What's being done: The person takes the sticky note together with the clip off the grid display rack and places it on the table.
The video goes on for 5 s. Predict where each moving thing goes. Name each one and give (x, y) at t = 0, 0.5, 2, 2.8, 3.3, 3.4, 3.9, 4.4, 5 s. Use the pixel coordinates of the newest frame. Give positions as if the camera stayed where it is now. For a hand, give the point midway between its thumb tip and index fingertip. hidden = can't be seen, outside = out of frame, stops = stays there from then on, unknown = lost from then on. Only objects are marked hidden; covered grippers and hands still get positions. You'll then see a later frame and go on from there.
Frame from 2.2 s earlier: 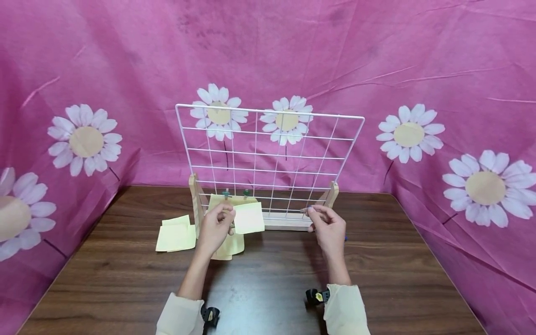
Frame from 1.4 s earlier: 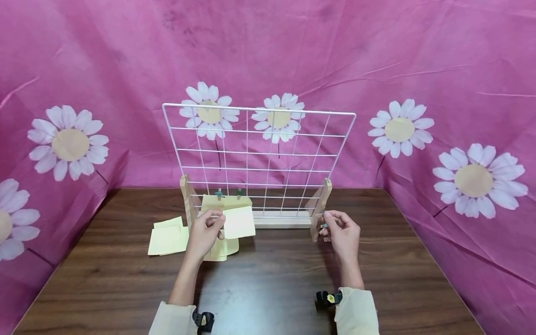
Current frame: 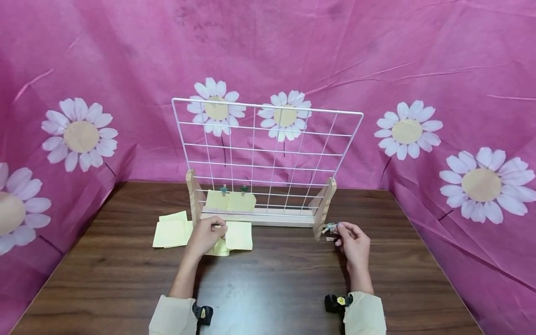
left hand: (230, 230) (231, 234) (232, 229) (231, 221) (232, 213) (232, 213) (233, 211) (235, 208) (235, 205)
right hand: (345, 227) (342, 230) (341, 229) (321, 225) (304, 216) (301, 214) (282, 209) (264, 199) (249, 190)

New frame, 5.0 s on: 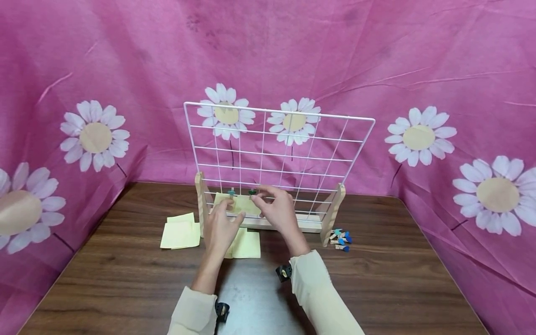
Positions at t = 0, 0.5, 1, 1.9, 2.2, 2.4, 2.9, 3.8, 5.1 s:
yellow sticky note: (248, 205) (248, 205) (246, 205) (245, 209) (245, 209) (245, 209) (247, 213) (255, 216) (254, 225)
left hand: (243, 208) (243, 208) (244, 206) (245, 206) (243, 206) (243, 206) (244, 208) (246, 213) (246, 223)
right hand: (257, 193) (253, 192) (253, 191) (252, 192) (251, 194) (250, 193) (253, 193) (274, 202) (317, 213)

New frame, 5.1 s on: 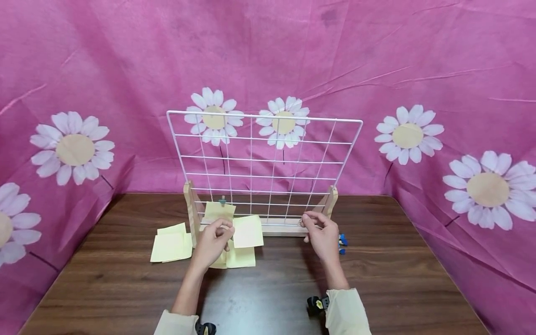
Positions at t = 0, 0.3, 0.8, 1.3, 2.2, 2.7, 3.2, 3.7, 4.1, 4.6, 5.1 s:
yellow sticky note: (247, 232) (249, 233) (250, 233) (251, 236) (251, 245) (254, 247) (253, 249) (256, 250) (250, 252) stops
left hand: (238, 230) (240, 231) (240, 233) (241, 236) (242, 242) (244, 243) (243, 245) (244, 244) (241, 239) (232, 234) (224, 227)
right hand: (310, 216) (319, 216) (327, 221) (336, 224) (350, 233) (353, 238) (349, 240) (350, 239) (352, 237) (341, 242) (324, 237)

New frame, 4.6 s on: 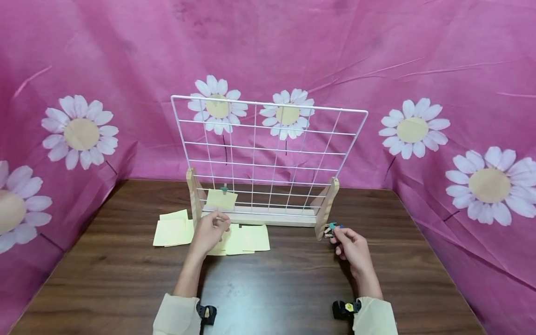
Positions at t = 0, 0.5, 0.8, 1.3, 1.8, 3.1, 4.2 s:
left hand: (233, 223) (226, 215) (225, 214) (218, 207) (214, 202) (216, 206) (217, 207)
right hand: (340, 234) (324, 228) (311, 223) (285, 211) (254, 202) (226, 189) (225, 191)

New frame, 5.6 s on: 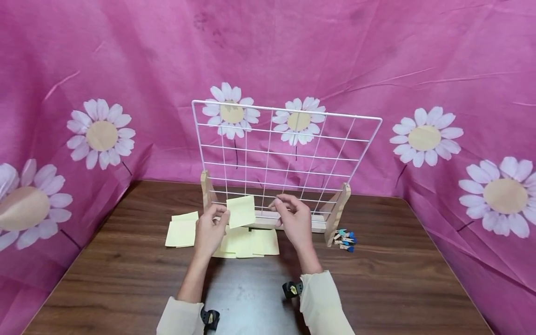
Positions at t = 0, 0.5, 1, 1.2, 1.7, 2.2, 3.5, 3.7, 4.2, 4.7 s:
yellow sticky note: (241, 211) (249, 215) (254, 220) (256, 221) (259, 223) (262, 228) (274, 240) stops
left hand: (232, 213) (239, 216) (244, 220) (246, 221) (250, 223) (254, 226) (267, 238) stops
right hand: (280, 200) (306, 210) (327, 218) (334, 221) (348, 228) (355, 235) (358, 238) stops

